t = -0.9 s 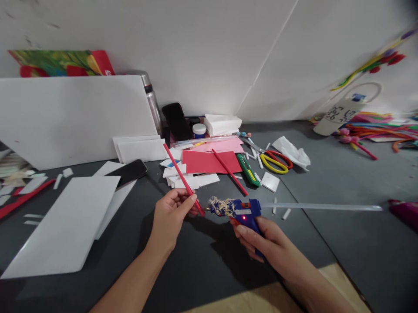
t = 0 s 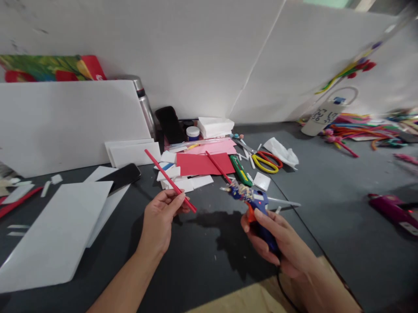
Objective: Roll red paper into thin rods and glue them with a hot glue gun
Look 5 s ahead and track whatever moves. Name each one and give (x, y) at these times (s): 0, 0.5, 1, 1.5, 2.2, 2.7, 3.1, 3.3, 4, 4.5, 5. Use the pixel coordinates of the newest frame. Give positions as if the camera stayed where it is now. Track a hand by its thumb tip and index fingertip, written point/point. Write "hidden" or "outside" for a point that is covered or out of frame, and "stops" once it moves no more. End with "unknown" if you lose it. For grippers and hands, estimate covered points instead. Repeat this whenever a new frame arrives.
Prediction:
rolled red paper rod: (170, 181) (173, 181) (173, 184) (169, 189) (174, 190) (175, 190) (177, 191) (177, 191) (178, 192) (176, 192) (175, 196)
blue hot glue gun: (255, 207) (289, 199) (280, 197) stops
left hand: (185, 194)/(181, 193) (188, 196)/(184, 194) (187, 198)/(185, 198) (189, 197)/(187, 199) (193, 199)/(191, 202) (194, 200)/(191, 202) (194, 201)/(192, 202) (193, 202)/(191, 203) (195, 203)/(192, 204) stops
right hand: (252, 208)/(245, 228) (278, 195)/(276, 204) (212, 227)/(211, 208) (203, 215)/(207, 211) (204, 217)/(209, 216) (204, 219)/(208, 217) (208, 222)/(208, 219) (209, 222)/(208, 219) (212, 227)/(205, 225) (212, 225)/(210, 222) (211, 224)/(209, 223)

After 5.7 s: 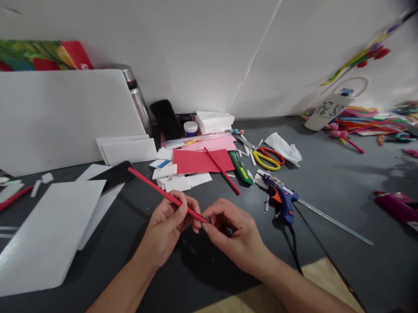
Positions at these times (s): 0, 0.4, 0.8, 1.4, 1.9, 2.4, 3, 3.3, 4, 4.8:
rolled red paper rod: (168, 196) (169, 196) (169, 196) (169, 195) (169, 195) (168, 194) (166, 191) (166, 192) (166, 194) (176, 195)
left hand: (188, 204)/(185, 207) (189, 203)/(187, 207) (189, 204)/(187, 207) (188, 203)/(186, 207) (189, 204)/(186, 206) (188, 204)/(185, 207) (188, 204)/(185, 206) (189, 202)/(187, 204) (189, 205)/(186, 205) (194, 210)/(194, 209)
right hand: (206, 224)/(204, 221) (207, 225)/(202, 221) (207, 225)/(203, 223) (207, 224)/(206, 218) (207, 225)/(205, 223) (208, 226)/(205, 224) (203, 224)/(203, 220) (205, 222)/(205, 222) (208, 226)/(205, 219) (208, 216)/(211, 226)

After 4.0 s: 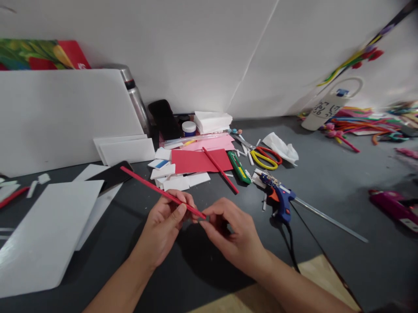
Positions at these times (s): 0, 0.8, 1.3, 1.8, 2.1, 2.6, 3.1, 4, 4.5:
rolled red paper rod: (164, 193) (174, 195) (179, 196) (179, 196) (177, 195) (177, 195) (177, 194) (179, 192) (167, 190)
left hand: (187, 205)/(184, 204) (192, 210)/(192, 208) (195, 211)/(194, 212) (195, 210)/(193, 210) (193, 210)/(192, 210) (193, 210)/(192, 210) (194, 211)/(193, 212) (198, 212)/(196, 211) (190, 204)/(186, 204)
right hand: (206, 224)/(203, 218) (206, 215)/(209, 225) (205, 220)/(211, 229) (205, 217)/(210, 228) (205, 223)/(209, 230) (206, 225)/(210, 230) (205, 226)/(209, 230) (201, 225)/(208, 230) (203, 226)/(209, 213)

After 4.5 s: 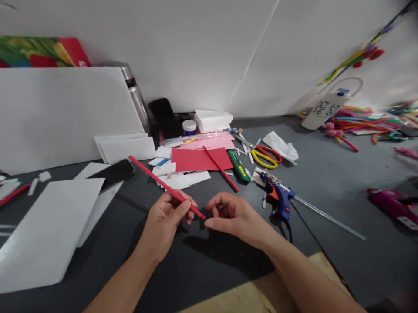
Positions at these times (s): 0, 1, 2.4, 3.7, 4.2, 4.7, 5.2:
rolled red paper rod: (168, 188) (165, 187) (162, 192) (161, 191) (162, 188) (181, 189) (209, 215)
left hand: (191, 202)/(187, 202) (195, 203)/(190, 202) (189, 198)/(185, 198) (187, 197)/(184, 195) (184, 195)/(180, 189) (192, 201)/(194, 189) (209, 223)/(216, 221)
right hand: (204, 223)/(209, 211) (200, 217)/(204, 217) (223, 166)/(238, 193) (211, 190)/(214, 196) (220, 182)/(214, 183) (218, 192)/(209, 188) (217, 181)/(209, 185)

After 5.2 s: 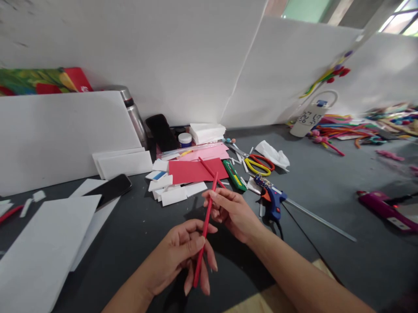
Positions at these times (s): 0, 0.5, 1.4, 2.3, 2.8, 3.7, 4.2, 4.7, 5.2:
rolled red paper rod: (206, 228) (203, 222) (207, 203) (211, 197) (210, 197) (214, 194) (229, 180) (210, 199) (214, 217)
left hand: (206, 235)/(214, 233) (207, 229)/(210, 230) (199, 225)/(205, 245) (202, 227)/(208, 236) (201, 225)/(205, 238) (203, 224)/(206, 238) (194, 224)/(199, 234) (195, 215)/(199, 229) (210, 240)/(209, 242)
right hand: (212, 192)/(205, 196) (204, 202)/(202, 208) (202, 211)/(201, 218) (204, 206)/(203, 213) (201, 210)/(202, 219) (206, 202)/(211, 212) (224, 182)/(222, 192) (206, 203)/(202, 215) (221, 186)/(218, 193)

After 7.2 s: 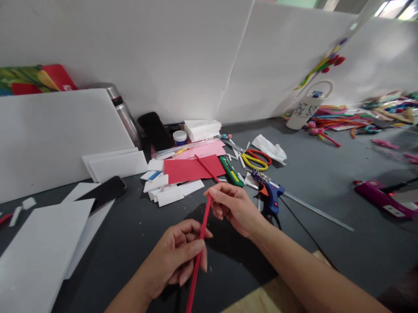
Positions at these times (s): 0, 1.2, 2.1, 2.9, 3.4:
rolled red paper rod: (199, 254) (188, 253) (194, 251) (195, 249) (195, 253)
left hand: (206, 239)/(210, 237) (193, 220)/(197, 221) (199, 222)/(195, 227) (197, 221)/(197, 222) (196, 222)/(197, 222)
right hand: (211, 190)/(208, 197) (207, 205)/(203, 190) (196, 212)/(197, 217) (289, 209)/(291, 202) (279, 195)/(288, 212)

